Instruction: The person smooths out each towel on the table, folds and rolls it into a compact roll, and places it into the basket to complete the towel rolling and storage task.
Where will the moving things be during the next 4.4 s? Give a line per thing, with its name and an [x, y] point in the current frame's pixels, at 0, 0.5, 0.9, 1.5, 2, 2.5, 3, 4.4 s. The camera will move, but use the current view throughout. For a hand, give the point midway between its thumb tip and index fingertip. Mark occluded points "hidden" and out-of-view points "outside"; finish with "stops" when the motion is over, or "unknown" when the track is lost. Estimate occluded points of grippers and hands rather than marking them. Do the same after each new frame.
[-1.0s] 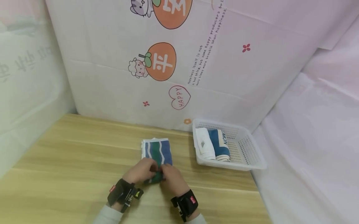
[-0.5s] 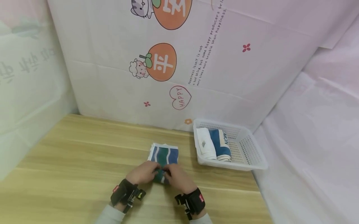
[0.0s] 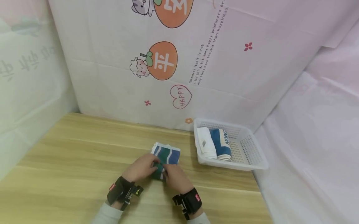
blue and green striped towel: [165, 160] [162, 165] [163, 164] [164, 168] [164, 170] [162, 169] [164, 171] [202, 149]
left hand: [162, 167] [164, 171] [166, 168] [166, 164] [167, 170] [166, 163] [169, 171] [205, 148]
right hand: [166, 174] [167, 173] [169, 172] [169, 171] [171, 166] [170, 170] [170, 177] [209, 158]

